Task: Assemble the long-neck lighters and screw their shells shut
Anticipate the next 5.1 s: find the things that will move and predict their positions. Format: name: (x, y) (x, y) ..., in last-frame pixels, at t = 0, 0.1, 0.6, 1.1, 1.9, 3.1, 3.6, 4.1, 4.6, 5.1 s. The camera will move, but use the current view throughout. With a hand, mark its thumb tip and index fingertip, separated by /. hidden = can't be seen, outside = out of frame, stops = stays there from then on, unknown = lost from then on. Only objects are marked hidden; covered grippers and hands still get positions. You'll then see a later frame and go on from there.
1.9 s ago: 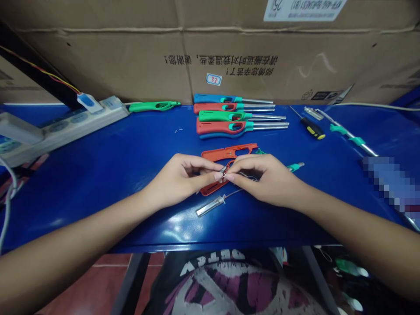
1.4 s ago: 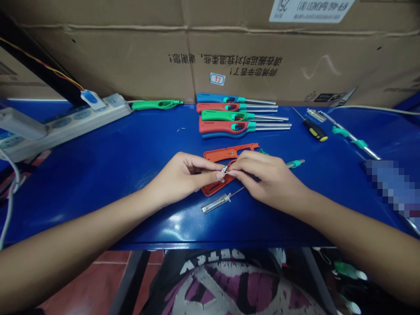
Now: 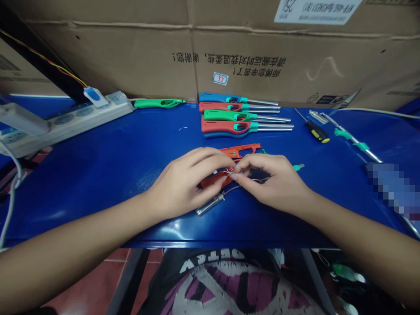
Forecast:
red lighter shell half with trigger loop: (219, 179) (222, 180) (220, 182) (224, 179) (224, 178) (224, 188) (223, 178) stops
small piezo igniter with white wires: (228, 171) (230, 173) hidden hidden hidden (225, 179) (232, 173) stops
metal lighter neck with green collar: (277, 173) (277, 174) (275, 178) (277, 169) (263, 163) (272, 170) (281, 166) stops
left hand: (224, 179)/(234, 169) (224, 179)/(231, 172) (219, 176)/(221, 175) (219, 181)/(223, 186) (219, 186)/(221, 188) (229, 184)/(231, 174) (218, 187)/(231, 170) (216, 185)/(228, 177) stops
right hand: (234, 175)/(236, 179) (233, 176)/(235, 181) (230, 179)/(228, 183) (234, 187)/(230, 193) (234, 192)/(230, 195) (230, 180)/(229, 176) (241, 172)/(235, 173) stops

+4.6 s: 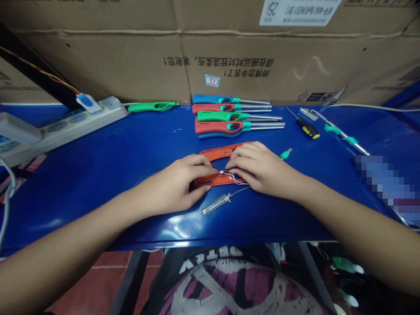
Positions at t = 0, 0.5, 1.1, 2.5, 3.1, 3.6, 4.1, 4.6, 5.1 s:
metal lighter neck with green collar: (275, 163) (274, 163) (274, 163) (274, 163) (273, 163) (270, 164) (266, 169) (267, 164) (270, 171)
right hand: (234, 169)/(228, 171) (234, 171)/(228, 172) (233, 171)/(229, 172) (234, 172)/(231, 175) (236, 175)/(232, 182) (236, 176)/(237, 178) (248, 173)/(243, 177) (271, 170)/(263, 172) (270, 176)/(266, 178)

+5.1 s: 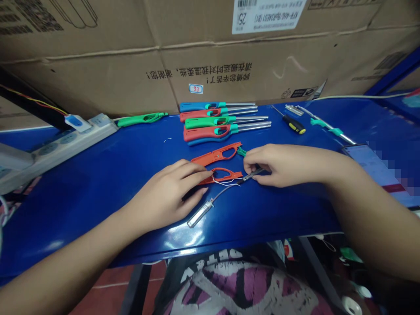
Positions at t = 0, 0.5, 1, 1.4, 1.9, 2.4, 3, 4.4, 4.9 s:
red lighter shell half with trigger loop: (213, 178) (210, 181) (208, 180) (207, 181) (206, 179) (205, 178) (205, 177) (196, 174) (198, 174)
metal lighter neck with green collar: (259, 171) (257, 182) (255, 180) (253, 178) (248, 173) (248, 170) (248, 170) (241, 179) (238, 180)
clear gas tank with tube: (200, 214) (189, 221) (190, 216) stops
left hand: (204, 188)/(215, 177) (216, 192)/(218, 191) (213, 186)/(213, 185) (212, 188)/(214, 187) (213, 187)/(214, 187) (208, 183)/(209, 183) (210, 185)/(210, 186) (213, 186)/(214, 184) (214, 187)/(216, 185)
right hand: (260, 176)/(256, 178) (249, 186)/(249, 190) (248, 185)/(248, 189) (250, 185)/(249, 187) (222, 190)/(239, 186) (226, 182)/(242, 185) (226, 185)/(237, 186) (222, 185)/(226, 183) (221, 184)/(221, 184)

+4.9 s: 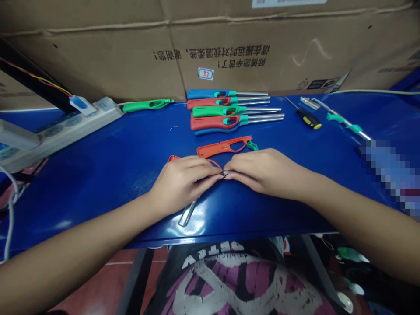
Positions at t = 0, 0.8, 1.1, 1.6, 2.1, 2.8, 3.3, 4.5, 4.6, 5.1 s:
red lighter shell half with trigger loop: (205, 164) (203, 165) (203, 165) (207, 176) (208, 171) (206, 173) (205, 173) (203, 180) stops
metal lighter neck with green collar: (246, 173) (244, 172) (243, 173) (251, 164) (254, 156) (252, 156) (253, 157) (247, 168) (246, 168) (247, 172)
left hand: (221, 178)/(223, 176) (220, 178)/(221, 178) (222, 179)/(223, 179) (226, 189)/(226, 165) (205, 172)/(214, 165) (202, 171)/(212, 168) (203, 170)/(212, 168) (208, 172)/(211, 166) stops
right hand: (228, 176)/(228, 176) (229, 177)/(233, 178) (231, 177)/(232, 178) (228, 173)/(239, 176) (233, 165)/(237, 163) (233, 164)/(236, 168) (236, 165)/(238, 168) (239, 170)/(246, 175) stops

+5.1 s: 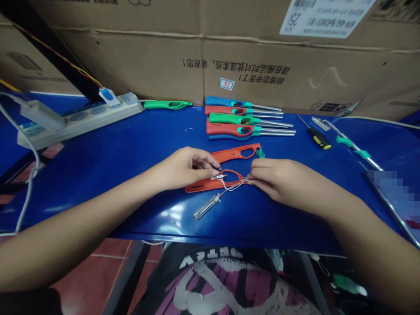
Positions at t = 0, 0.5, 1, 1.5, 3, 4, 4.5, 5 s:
red lighter shell half with trigger loop: (214, 183) (216, 185) (220, 180) (223, 179) (226, 173) stops
small piezo igniter with white wires: (219, 176) (220, 179) (223, 176) (223, 177) (230, 169) stops
metal lighter neck with green collar: (256, 180) (265, 182) (266, 179) (269, 177) (273, 173) stops
clear gas tank with tube: (207, 207) (207, 207) (207, 207) (207, 207) (212, 190) (213, 174) stops
left hand: (218, 176)/(220, 171) (222, 182)/(218, 185) (224, 178)/(224, 178) (224, 179)/(226, 181) (220, 192)/(214, 189) (220, 175)/(219, 174) (218, 176)/(222, 174) (219, 182)/(219, 174)
right hand: (251, 180)/(253, 186) (252, 187)/(253, 187) (248, 182)/(249, 183) (252, 181)/(256, 181) (256, 176)/(257, 179) (256, 178)/(257, 180) (255, 178)/(255, 179) (256, 180)/(254, 174)

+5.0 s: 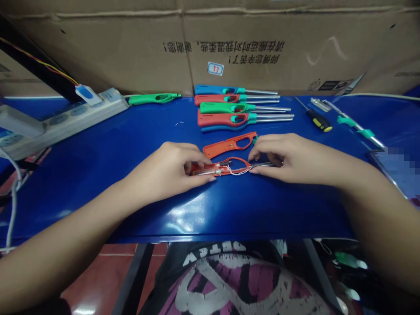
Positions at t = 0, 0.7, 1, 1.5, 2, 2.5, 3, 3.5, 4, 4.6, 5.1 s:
clear gas tank with tube: (207, 172) (209, 177) (211, 177) (209, 181) (212, 188) stops
left hand: (215, 178)/(214, 168) (222, 177)/(225, 175) (222, 177)/(226, 176) (218, 181)/(219, 181) (224, 179)/(228, 171) (220, 172)/(234, 167) (218, 172)/(234, 168) (221, 175)/(233, 171) stops
right hand: (253, 171)/(251, 165) (242, 176)/(239, 173) (241, 176)/(240, 175) (239, 174)/(242, 176) (252, 171)/(243, 164) (254, 168)/(250, 165) (249, 174)/(250, 169) (242, 174)/(244, 175) (241, 173)/(242, 174) (240, 175)/(240, 177) (237, 172)/(242, 172)

